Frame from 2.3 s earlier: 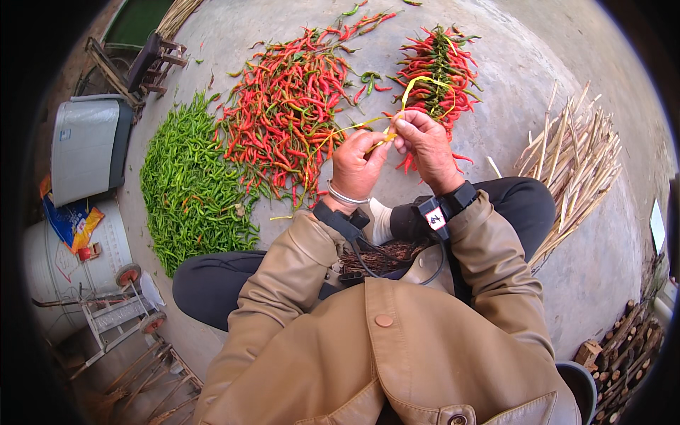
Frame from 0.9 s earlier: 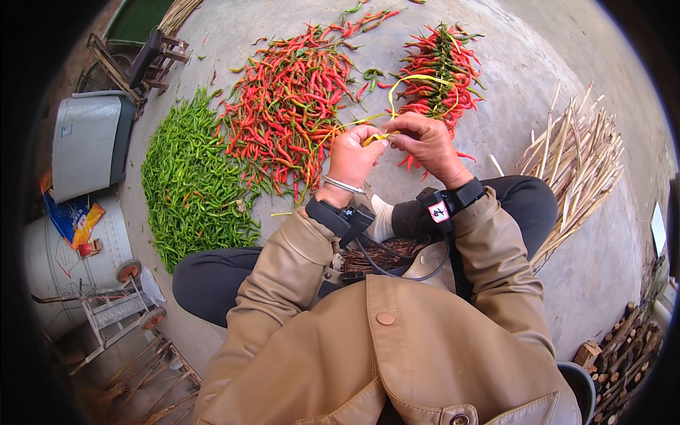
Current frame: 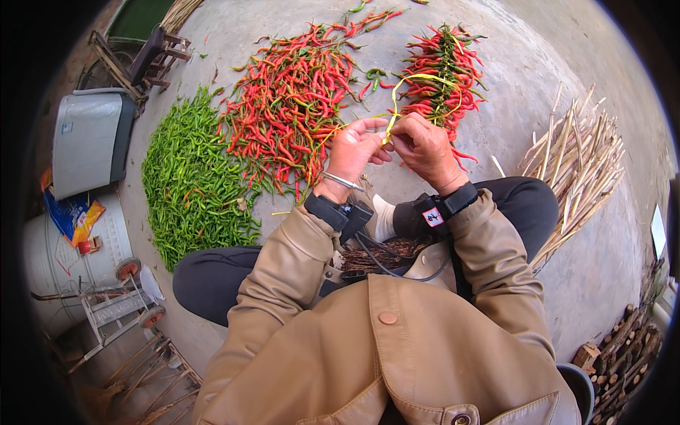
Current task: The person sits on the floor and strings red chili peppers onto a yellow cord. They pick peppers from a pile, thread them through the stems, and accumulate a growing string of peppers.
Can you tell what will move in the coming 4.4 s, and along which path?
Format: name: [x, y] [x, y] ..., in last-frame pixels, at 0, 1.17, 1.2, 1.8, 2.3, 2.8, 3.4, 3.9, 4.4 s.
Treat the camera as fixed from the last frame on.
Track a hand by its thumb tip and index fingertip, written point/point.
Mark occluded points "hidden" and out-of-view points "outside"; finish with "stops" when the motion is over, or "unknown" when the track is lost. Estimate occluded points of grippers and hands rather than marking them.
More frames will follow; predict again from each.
yellow cord: [390, 125] [364, 123] [364, 123] [384, 119] [378, 157] [370, 163] [371, 158] [382, 148] [380, 161]
left hand: [382, 131]/[388, 128] [358, 128]/[362, 126] [358, 127]/[362, 126] [375, 136]/[377, 134] [363, 171]/[372, 165] [358, 166]/[362, 160] [344, 158]/[351, 150] [379, 156]/[375, 154] [375, 160]/[371, 162]
right hand: [395, 135]/[400, 133] [387, 152]/[395, 150] [387, 153]/[395, 150] [390, 142]/[386, 131] [388, 162]/[385, 152] [385, 169]/[384, 162] [393, 155]/[395, 151] [387, 156]/[388, 152] [388, 164]/[385, 159]

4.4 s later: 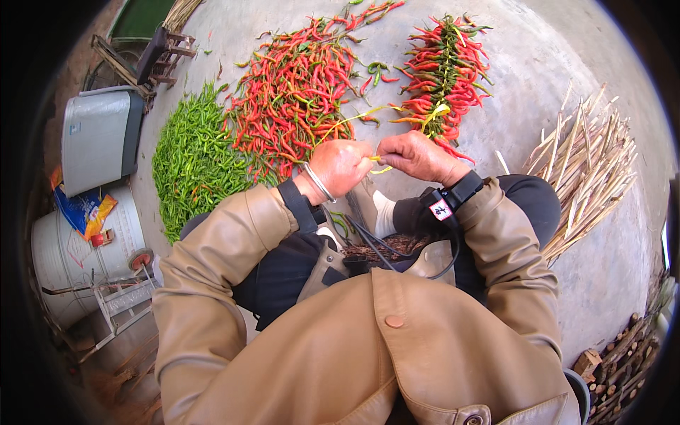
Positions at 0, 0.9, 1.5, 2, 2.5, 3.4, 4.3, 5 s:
yellow cord: [377, 159] [348, 131] [291, 128] [329, 229] [341, 218] [376, 204] stops
small bunch of orange-red chilies: hidden hidden hidden hidden hidden hidden [381, 111] [382, 135]
left hand: [369, 160]/[365, 162] [289, 149]/[291, 150] [158, 160]/[158, 159] [202, 328]/[205, 333] [214, 320]/[214, 317] [350, 146]/[344, 145] [361, 127]/[364, 123] [374, 140]/[373, 134]
right hand: [382, 164]/[380, 159] [397, 148]/[396, 148] [419, 134]/[416, 133] [397, 193]/[392, 190] [396, 187]/[382, 177] [402, 146]/[394, 143] [406, 112]/[401, 111] [384, 134]/[387, 134]

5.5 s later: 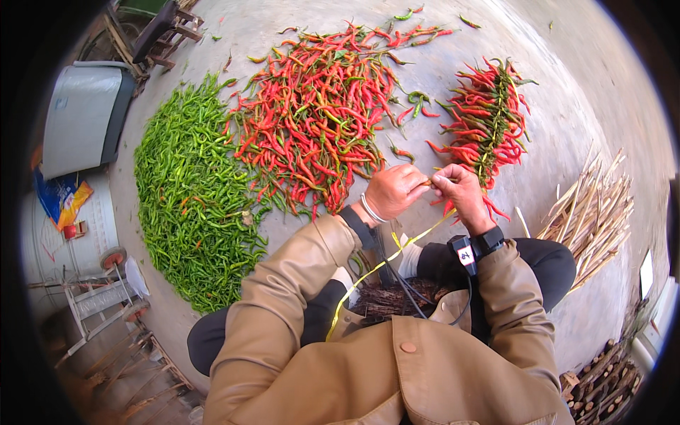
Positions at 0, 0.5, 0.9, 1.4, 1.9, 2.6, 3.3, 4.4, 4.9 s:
small bunch of orange-red chilies: [429, 184] [426, 168] hidden hidden hidden [421, 143] [454, 192] [434, 213] [435, 213]
heap of loose red chilies: [317, 112] [317, 112] [320, 114] [339, 97] [307, 95] [349, 171] stops
left hand: [417, 183]/[421, 176] [283, 111]/[255, 107] [260, 116]/[248, 120] [326, 96]/[316, 99] [288, 121]/[284, 100] [303, 166]/[303, 163] [326, 170]/[326, 165] [424, 208]/[425, 206] [430, 203]/[432, 200]
right hand: [434, 178]/[436, 179] [439, 145]/[443, 150] [406, 77]/[407, 83] [381, 87]/[377, 90] [349, 84]/[340, 82] [422, 119]/[431, 124] [471, 182]/[472, 184] [443, 210]/[445, 204] [442, 205]/[439, 201]

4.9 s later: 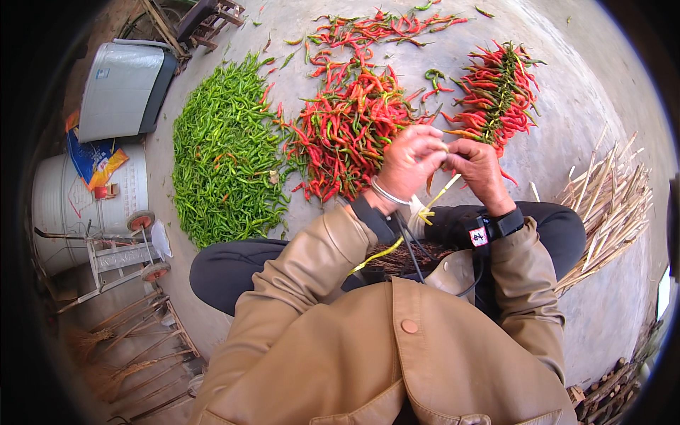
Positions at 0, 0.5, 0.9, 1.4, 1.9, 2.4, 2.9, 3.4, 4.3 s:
small bunch of orange-red chilies: [438, 161] [458, 127] [462, 127] [485, 108] [532, 86] [515, 94] [477, 129] [470, 126] [469, 130]
left hand: [433, 152]/[434, 148] [398, 155]/[397, 152] [422, 151]/[426, 151] [394, 134]/[399, 134] [407, 118]/[412, 120] [347, 121]/[346, 119] [362, 139]/[369, 133] [337, 90]/[340, 84] [341, 128]/[332, 120]
right hand: [444, 155]/[442, 152] [476, 125]/[473, 119] [485, 120]/[479, 113] [510, 105]/[505, 98] [559, 85]/[554, 80] [552, 98]/[545, 90] [505, 120]/[500, 119] [497, 120]/[492, 119] [492, 123]/[488, 119]

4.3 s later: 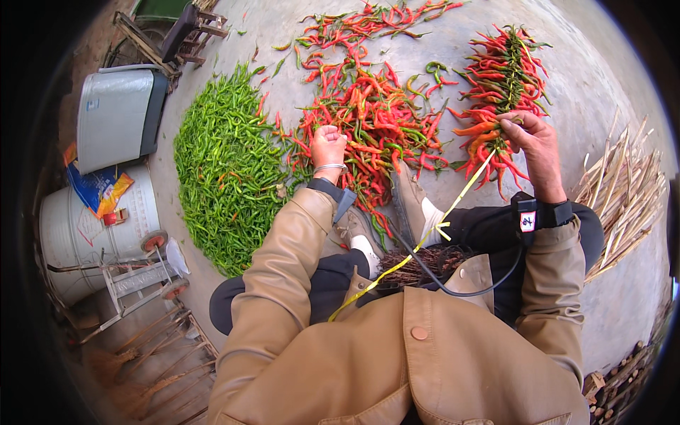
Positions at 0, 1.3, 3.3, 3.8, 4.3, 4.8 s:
small bunch of orange-red chilies: [480, 132] [475, 135] [446, 149] [442, 161] [444, 163] [436, 170]
left hand: [344, 134]/[333, 127] [348, 119]/[342, 113] [440, 165]/[442, 157] [420, 135]/[418, 131] [396, 100]/[379, 100] [387, 134]/[386, 129]
right hand: [505, 123]/[500, 118] [497, 126]/[493, 124] [448, 166]/[444, 152] [456, 156]/[454, 147] [457, 146]/[454, 145] [448, 151]/[445, 152]

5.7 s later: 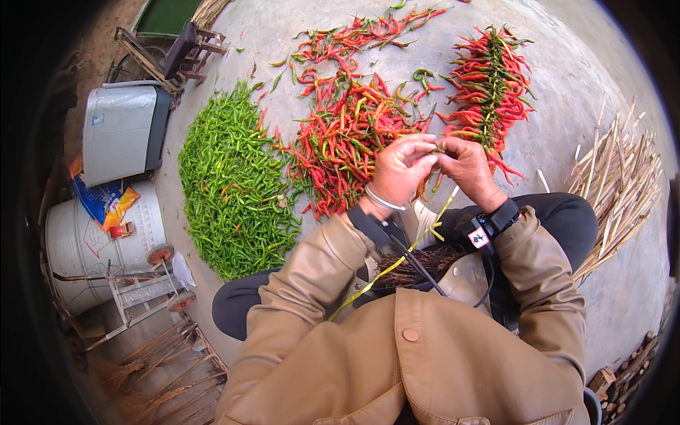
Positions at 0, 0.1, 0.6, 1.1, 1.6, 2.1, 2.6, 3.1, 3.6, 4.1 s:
small bunch of orange-red chilies: [427, 170] [423, 164] [423, 168] [422, 169] [431, 173] [436, 168] [431, 154] [428, 157] [427, 158] [424, 165]
single green-orange chili: hidden hidden hidden hidden hidden hidden hidden hidden [343, 114] [331, 125]
left hand: [422, 152]/[426, 147] [392, 131]/[396, 127] [368, 108]/[366, 110] [368, 113]/[366, 115] [430, 152]/[430, 149] [435, 147]/[436, 144] [370, 140]/[369, 128] [377, 134]/[377, 129] [350, 133]/[348, 130] [311, 130]/[312, 127]
right hand: [431, 155]/[429, 151] [432, 153]/[431, 149] [430, 157]/[428, 156] [429, 155]/[428, 156] [434, 149]/[430, 147] [432, 151]/[430, 145] [445, 133]/[447, 134] [439, 138]/[441, 139] [438, 139]/[438, 140] [433, 148]/[433, 146]

